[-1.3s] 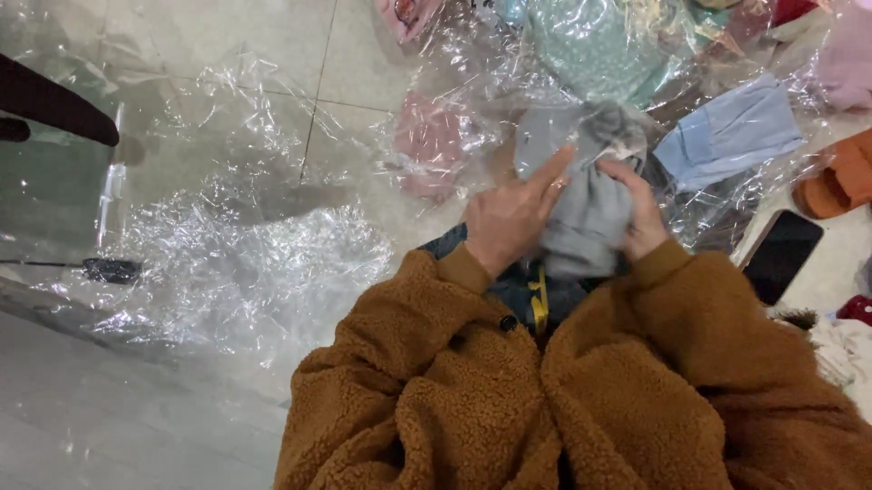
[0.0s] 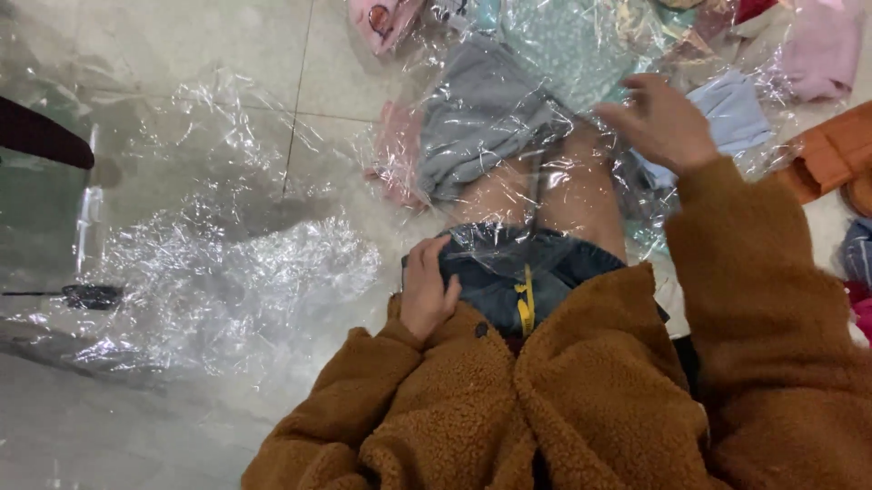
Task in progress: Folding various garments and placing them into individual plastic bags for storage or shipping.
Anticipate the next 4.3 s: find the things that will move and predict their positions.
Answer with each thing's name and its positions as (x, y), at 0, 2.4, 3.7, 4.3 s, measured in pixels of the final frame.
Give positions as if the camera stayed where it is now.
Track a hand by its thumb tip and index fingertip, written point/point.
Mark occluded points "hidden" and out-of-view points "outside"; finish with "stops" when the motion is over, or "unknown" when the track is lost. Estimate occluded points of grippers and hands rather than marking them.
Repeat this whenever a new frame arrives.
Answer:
gray garment: (484, 120) (643, 53) (552, 164) (547, 168)
clear plastic bag: (511, 150) (629, 77) (551, 170) (545, 175)
left hand: (455, 274)/(446, 238) (459, 57)/(480, 84) (559, 183)/(554, 135) (518, 158)/(492, 130)
right hand: (592, 108)/(624, 83) (849, 214)/(785, 153) (546, 185)/(546, 143) (575, 172)/(587, 132)

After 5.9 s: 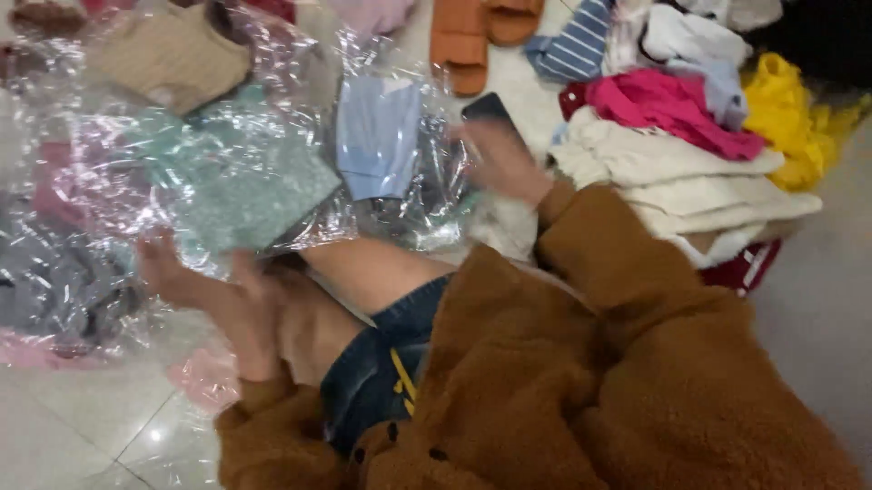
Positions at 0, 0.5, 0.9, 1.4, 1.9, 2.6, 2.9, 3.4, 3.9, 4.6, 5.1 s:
light blue garment: (715, 88) (674, 50) (503, 211) (464, 237) (440, 260) (444, 261) (444, 259) (490, 239) (500, 239) (481, 251) (489, 234)
clear plastic bag: hidden hidden hidden hidden hidden hidden hidden hidden hidden (187, 398) (153, 397)
left hand: (228, 250)/(167, 234) (304, 316)/(317, 284) (405, 269)/(453, 237) (417, 234)/(452, 218) (475, 275)/(458, 255) (343, 295)/(361, 286) (347, 281)/(343, 275) (464, 249)/(437, 222) (472, 269)/(449, 217) (273, 389)/(216, 365) (210, 362)/(218, 360)
right hand: (458, 164)/(452, 142) (688, 71)/(698, 73) (582, 206)/(562, 180) (455, 275)/(441, 234) (454, 249)/(441, 242) (536, 208)/(525, 202) (531, 213)/(530, 196) (541, 214)/(522, 203) (513, 242)/(479, 186) (446, 282)/(430, 257) (396, 316)/(383, 295)

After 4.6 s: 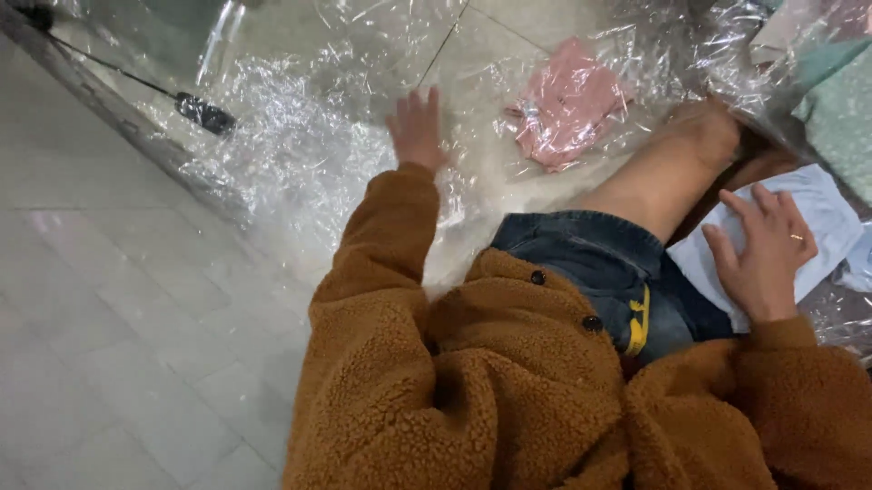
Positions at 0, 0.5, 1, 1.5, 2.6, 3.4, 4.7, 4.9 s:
light blue garment: (770, 242) (797, 238) (797, 238) (797, 238) (797, 238) outside (682, 98) (678, 100)
clear plastic bag: (395, 82) (409, 48) (697, 92) (733, 113) (751, 80) (781, 93) (707, 146) (708, 148)
left hand: (446, 149)/(437, 83) (456, 74)/(458, 80) (720, 195)/(722, 189) (781, 32)/(746, 63) (691, 151)/(717, 115) (717, 160)/(725, 159) (586, 232)/(627, 197) (602, 236)/(640, 212)
right hand: (710, 231)/(723, 198) (711, 210)/(710, 181) (802, 153)/(767, 134) (596, 244)/(593, 170) (776, 195)/(763, 164) outside outside (808, 117)/(841, 130)

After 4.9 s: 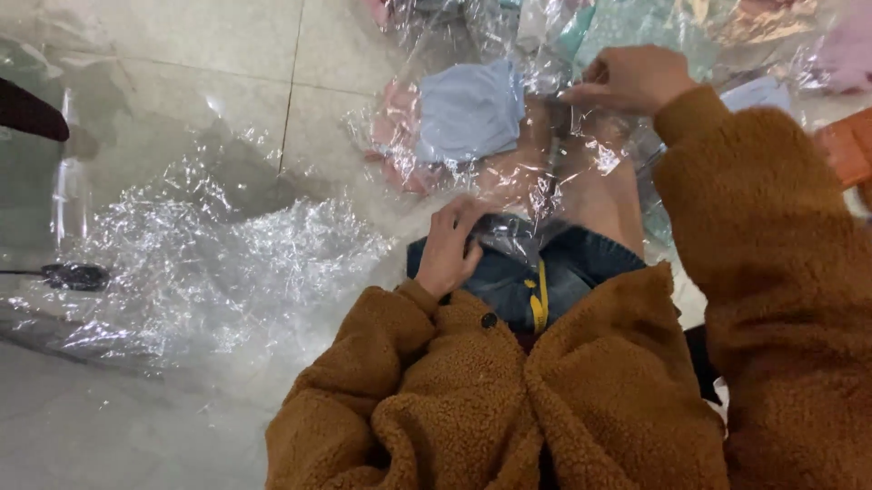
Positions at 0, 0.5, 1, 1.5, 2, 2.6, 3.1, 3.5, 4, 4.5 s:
light blue garment: (470, 112) (467, 136) (436, 124) (566, 138) (579, 189) (581, 187) (587, 190) (577, 187) stops
clear plastic bag: (504, 143) (508, 141) (431, 118) (564, 149) (577, 207) (577, 212) (582, 212) (571, 208) (567, 210) (572, 200)
left hand: (474, 241)/(489, 210) (384, 192)/(397, 176) (262, 148)/(293, 139) (366, 154)/(380, 132) (470, 197)/(474, 193) (475, 207)/(465, 225) (590, 232)/(606, 187) (580, 231)/(586, 185) (550, 192)/(528, 149) (531, 178)/(490, 154)
right hand: (563, 91)/(595, 89) (606, 117)/(585, 96) (562, 36)/(549, 44) (824, 197)/(869, 158) (688, 247)/(697, 248) (680, 252)/(671, 208) (671, 256)/(672, 212) (580, 217)/(597, 173) (606, 206)/(637, 167) (543, 214)/(546, 177)

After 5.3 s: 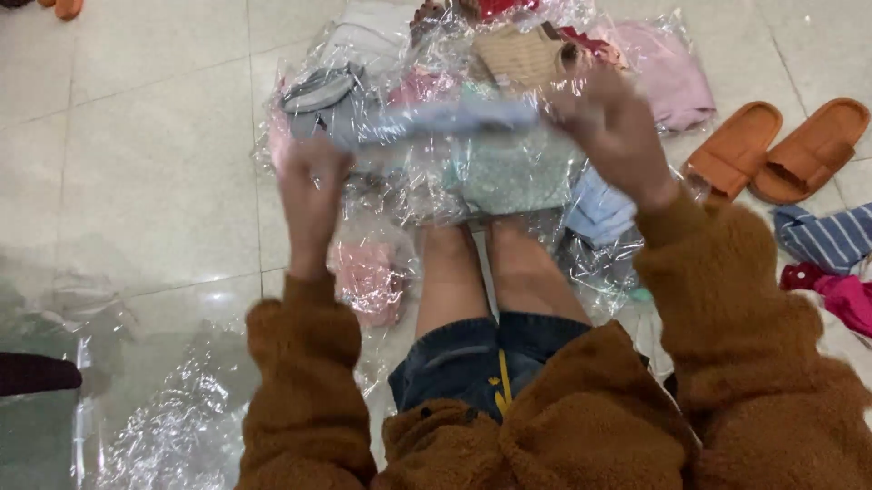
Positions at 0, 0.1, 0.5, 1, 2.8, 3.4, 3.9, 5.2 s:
light blue garment: (443, 120) (403, 66) stops
clear plastic bag: (443, 122) (410, 72) (401, 75) stops
hot pink garment: (845, 302) (845, 302) (845, 302) outside (493, 174) (512, 267) (502, 266) (507, 287)
left hand: (349, 159)/(351, 164) (311, 113)/(295, 112) (482, 218)/(472, 182) (591, 285)/(590, 265) (359, 189)/(372, 176) (417, 292)/(417, 308) (456, 320)/(454, 297) (478, 262)/(479, 265)
right hand: (548, 109)/(536, 109) (508, 61)/(500, 58) (595, 230)/(598, 201) outside unknown

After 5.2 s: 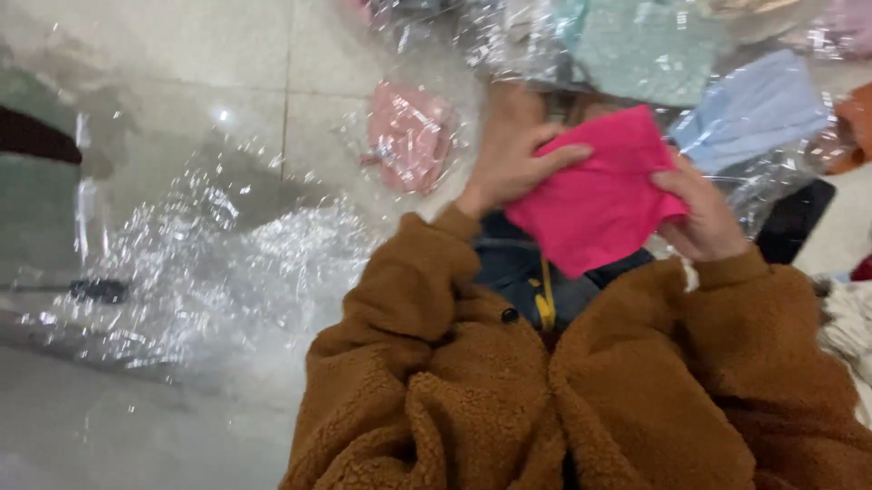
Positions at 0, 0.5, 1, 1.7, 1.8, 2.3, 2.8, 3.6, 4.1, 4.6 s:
bagged pale pink garment: (410, 136) (410, 136) (426, 157) outside stops
clear plastic bag: hidden hidden hidden hidden (228, 230) (251, 257) (132, 244) (474, 95) (561, 71) (523, 77)
left hand: (585, 147)/(577, 151) (495, 110)/(483, 124) (422, 131)/(391, 109) (509, 0)/outside (453, 82)/(388, 27) (271, 269)/(245, 278) (255, 228)/(260, 226) (335, 243)/(323, 223) (412, 129)/(432, 121) (424, 135)/(432, 103)
right hand: (647, 175)/(633, 136) (643, 190)/(666, 148) (656, 173)/(653, 149) (627, 160)/(614, 142) (609, 163)/(593, 146) (449, 235)/(433, 232) (389, 213)/(379, 188) (594, 32)/outside (699, 20)/outside (634, 96)/(636, 81)

